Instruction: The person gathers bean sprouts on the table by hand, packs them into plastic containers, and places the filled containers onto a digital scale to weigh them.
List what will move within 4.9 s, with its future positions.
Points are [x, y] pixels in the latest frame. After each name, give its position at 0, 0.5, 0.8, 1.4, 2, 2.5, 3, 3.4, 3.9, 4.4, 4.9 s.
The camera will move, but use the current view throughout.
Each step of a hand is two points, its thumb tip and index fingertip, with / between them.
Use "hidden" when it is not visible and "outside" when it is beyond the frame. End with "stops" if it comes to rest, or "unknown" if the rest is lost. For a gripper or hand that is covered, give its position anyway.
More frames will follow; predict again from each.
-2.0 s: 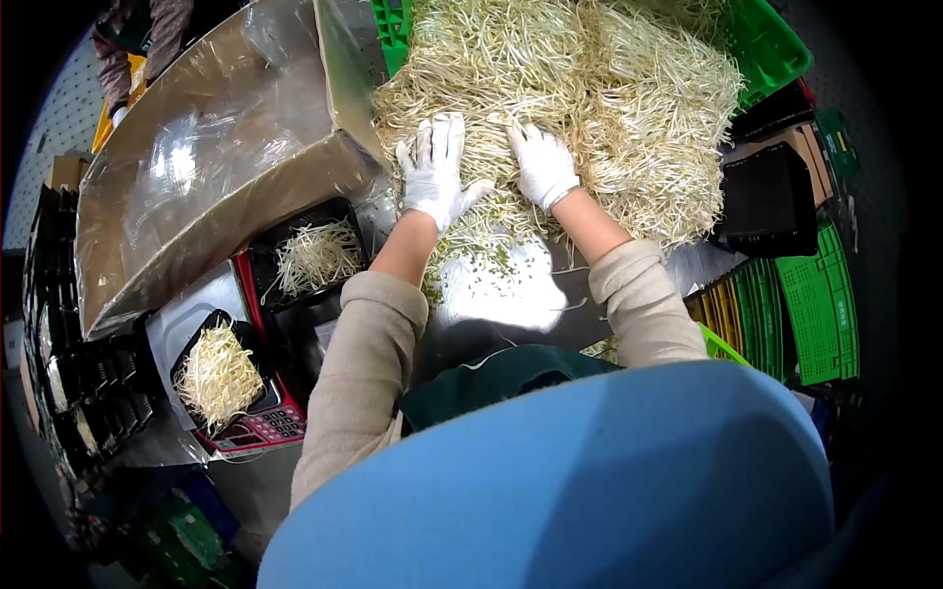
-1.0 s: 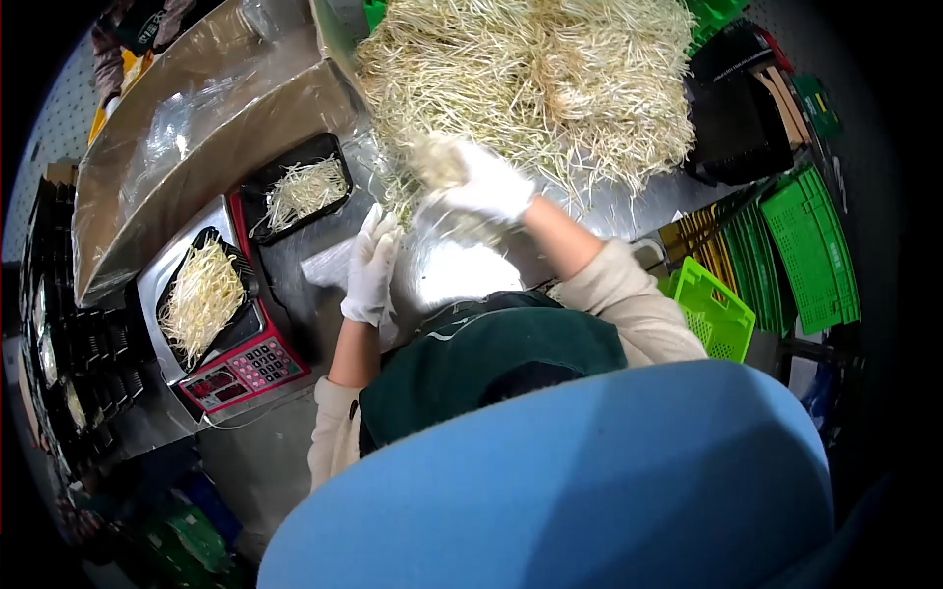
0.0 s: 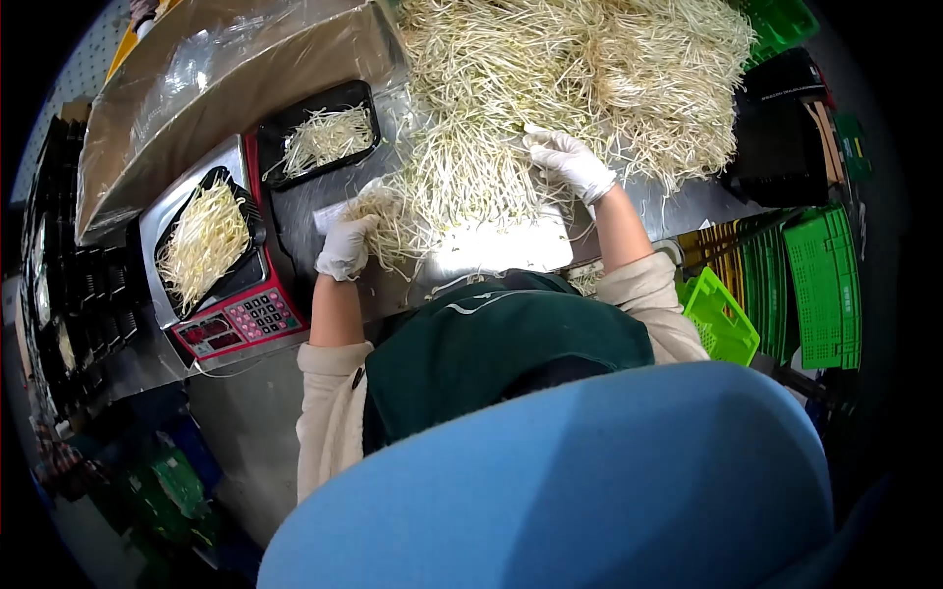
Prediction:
bunch of bean sprouts: [387, 221] [378, 232] [377, 230] [404, 201] [430, 156] [527, 165] [465, 205] [483, 208] [478, 179] [464, 203] [477, 195]
left hand: [376, 216]/[387, 195] [353, 237]/[372, 200] [351, 236]/[370, 203] [399, 190]/[397, 152] [410, 228]/[402, 204] [420, 237]/[432, 225] [384, 256]/[373, 231] [467, 235]/[465, 164] [407, 217]/[415, 172] [445, 272]/[439, 199] [477, 209]/[455, 146]
right hand: [530, 150]/[525, 135] [548, 151]/[543, 131] [537, 160]/[537, 138] [508, 170]/[495, 130] [435, 195]/[425, 135] [561, 137]/[512, 120] [523, 197]/[515, 125] [495, 237]/[488, 166] [545, 157]/[525, 144] [492, 217]/[496, 138] [492, 210]/[477, 147]

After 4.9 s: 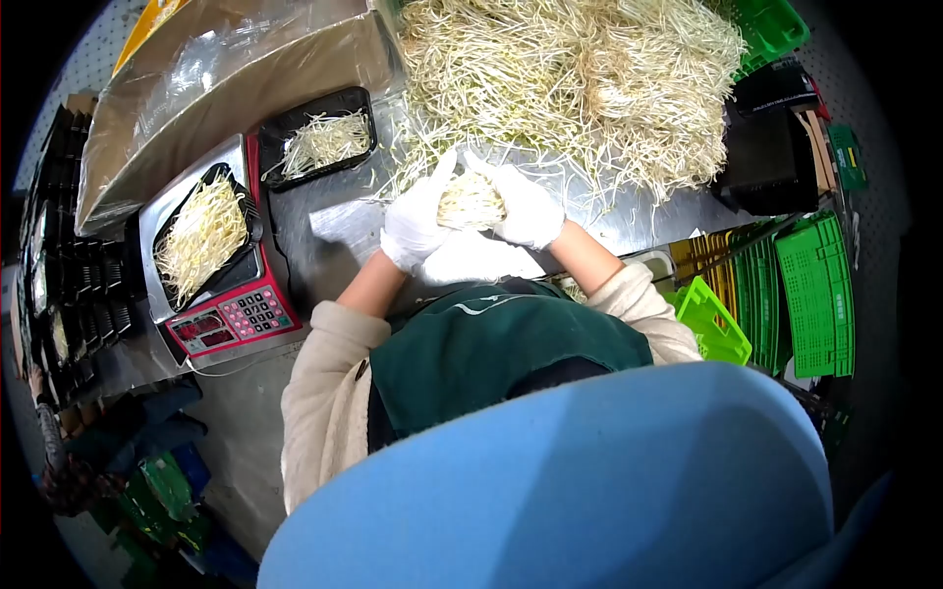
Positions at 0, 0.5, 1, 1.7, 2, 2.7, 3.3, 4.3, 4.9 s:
black plastic tray of sprouts: [205, 236] [205, 236] [205, 236] [205, 236] [205, 236] [205, 236] [205, 236] [205, 236] [195, 258]
bunch of bean sprouts: [469, 200] [497, 168] [440, 224] [504, 159] [442, 183] [329, 211] [374, 207] [388, 220] [173, 275]
left hand: [469, 213]/[448, 151] [429, 250]/[452, 211] [428, 251]/[414, 207] [430, 220]/[386, 174] [405, 264]/[362, 219] [220, 335]/[212, 329] [299, 245]/[286, 231] [213, 265]/[202, 226] [134, 280]/[105, 233]
right hand: [483, 215]/[469, 153] [509, 180]/[491, 159] [449, 258]/[454, 174] [535, 134]/[477, 121] [490, 160]/[403, 135] [331, 233]/[307, 177] [398, 211]/[347, 172] [445, 200]/[361, 146] [197, 297]/[168, 227]

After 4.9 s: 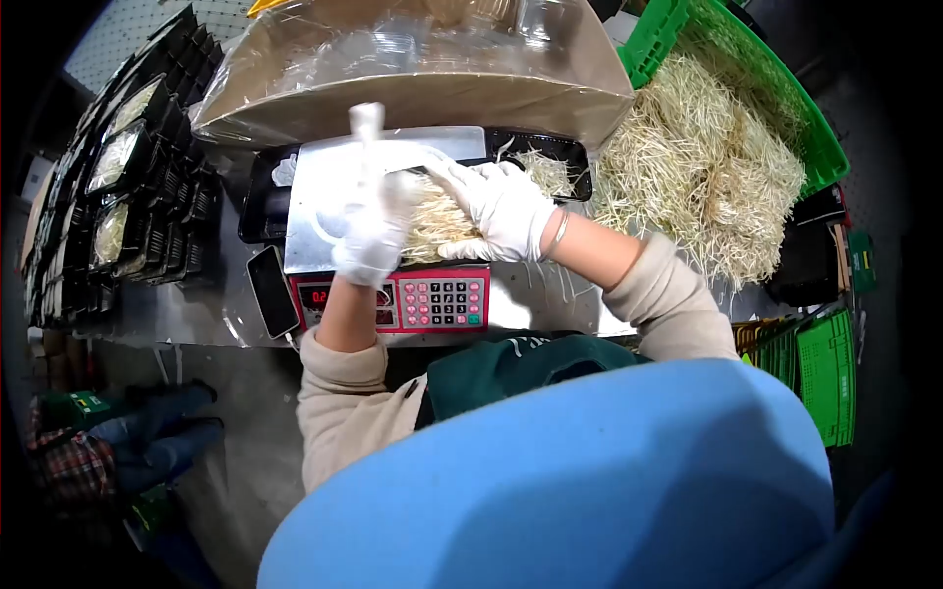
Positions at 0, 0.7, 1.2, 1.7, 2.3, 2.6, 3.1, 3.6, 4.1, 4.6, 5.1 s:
black plastic tray of sprouts: [435, 216] [463, 213] [464, 209] [459, 213] [460, 213] [463, 210] [457, 212] [458, 207] [452, 201] [458, 197] [464, 194]
left hand: [430, 189]/[380, 116] [492, 243]/[465, 147] [453, 248]/[441, 150] [463, 209]/[444, 146] [469, 233]/[451, 157] [476, 230]/[457, 159] [304, 235]/[278, 194] [470, 248]/[470, 178] [483, 241]/[466, 158] [481, 242]/[461, 157] [342, 176]/[352, 141]
right hand: [447, 254]/[436, 167] [547, 207]/[524, 155] [581, 282]/[578, 233] [491, 187]/[493, 138] [523, 226]/[499, 181] [601, 173]/[588, 156] [605, 186]/[598, 162] [462, 235]/[476, 173] [466, 80]/[481, 60] [476, 82]/[478, 83] [501, 204]/[482, 186]

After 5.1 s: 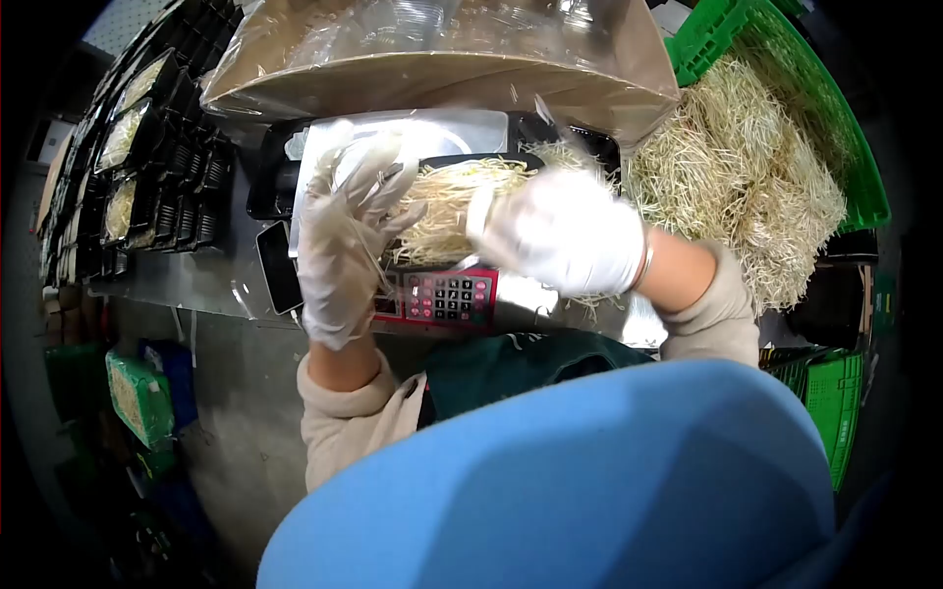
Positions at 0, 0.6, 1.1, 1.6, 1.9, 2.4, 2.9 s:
black plastic tray of sprouts: [464, 211] [470, 209] [472, 215] [442, 217] [463, 231] [433, 226] [416, 208]
clear plastic lid: [494, 184] [471, 205] [472, 213] [443, 215] [464, 228] [434, 224] [417, 206]
left hand: [318, 198]/[344, 141] [398, 166]/[404, 152] [402, 170]/[408, 158] [384, 233]/[381, 217] [430, 280]/[425, 297] [421, 266]/[428, 283] [454, 238]/[481, 238]
right hand: [507, 224]/[485, 204] [531, 154]/[527, 145] [521, 163]/[514, 167] [480, 148]/[502, 161] [420, 116]/[463, 132] [446, 128]/[483, 125] [432, 130]/[461, 137]

